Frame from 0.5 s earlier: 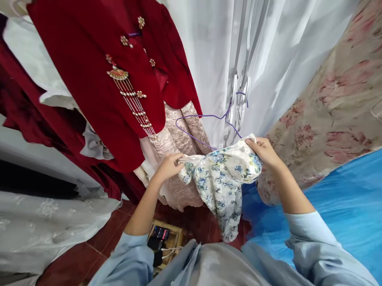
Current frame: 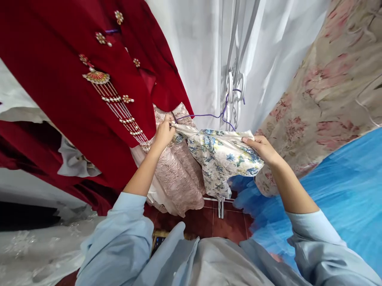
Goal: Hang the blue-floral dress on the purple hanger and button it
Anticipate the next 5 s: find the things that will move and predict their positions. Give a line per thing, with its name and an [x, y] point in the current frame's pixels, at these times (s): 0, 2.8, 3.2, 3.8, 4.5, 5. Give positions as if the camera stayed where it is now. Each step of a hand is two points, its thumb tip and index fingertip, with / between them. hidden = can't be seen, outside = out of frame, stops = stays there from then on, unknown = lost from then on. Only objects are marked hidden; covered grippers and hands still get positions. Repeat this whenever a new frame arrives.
white dress with blue floral print: [220, 157] [213, 162] [215, 166] [228, 167] [226, 169] [219, 166]
right hand: [241, 140]/[246, 149] [215, 174]/[216, 178] [218, 178]/[223, 188] [228, 153]/[230, 163] [236, 135]/[236, 143] [220, 169]/[223, 176]

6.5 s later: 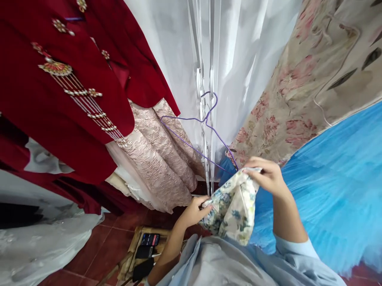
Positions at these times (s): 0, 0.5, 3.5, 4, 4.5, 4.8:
white dress with blue floral print: [233, 207] [211, 180] [199, 178] [199, 171] [202, 164] [203, 164]
left hand: [213, 206]/[213, 207] [181, 187]/[178, 187] unknown
right hand: [242, 172]/[240, 173] [221, 138]/[222, 141] [199, 207]/[196, 212] [202, 180]/[206, 181] [203, 184]/[206, 189] [205, 164]/[209, 167]

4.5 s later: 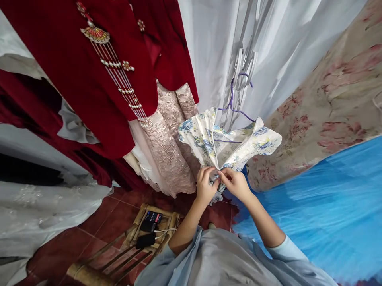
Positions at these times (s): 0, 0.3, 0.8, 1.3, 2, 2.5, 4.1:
white dress with blue floral print: [220, 155] [221, 155] [220, 158] [219, 163] [214, 149] [220, 160] [244, 170]
left hand: [216, 177]/[215, 172] [218, 175]/[214, 180] [219, 186]/[216, 188] [231, 125]/[232, 130] [195, 93]/[194, 99] [180, 138]/[185, 140] [227, 183]/[226, 178]
right hand: [219, 175]/[221, 180] [225, 155]/[227, 159] [238, 115]/[239, 119] [238, 129]/[239, 133] [217, 157]/[221, 162] [202, 165]/[204, 155] unknown

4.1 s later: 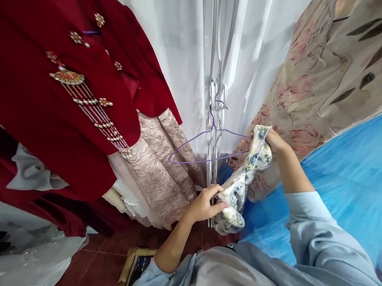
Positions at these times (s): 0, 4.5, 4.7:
white dress with blue floral print: [239, 187] [201, 182] [204, 173]

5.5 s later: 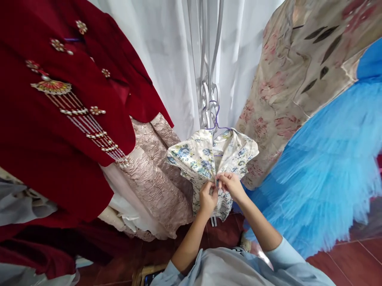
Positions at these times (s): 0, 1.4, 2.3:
white dress with blue floral print: [214, 165] [206, 172] [256, 209]
left hand: [216, 187]/[216, 191] [151, 141]/[152, 143] [236, 200]/[235, 204]
right hand: [216, 174]/[217, 181] [203, 182]/[207, 187] [262, 168]/[255, 170]

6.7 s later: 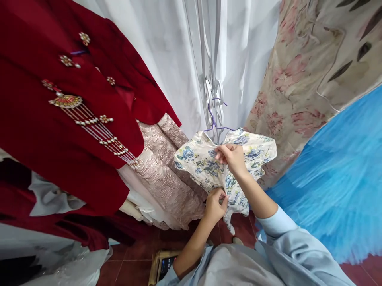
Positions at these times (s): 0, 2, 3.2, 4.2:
white dress with blue floral print: [224, 167] [216, 169] [233, 179] [214, 164]
left hand: [227, 197]/[225, 202] [164, 152]/[170, 158] [211, 184]/[215, 182] [165, 143]/[172, 141]
right hand: [218, 148]/[217, 154] [207, 178]/[210, 184] [236, 132]/[240, 143] [239, 134]/[246, 142]

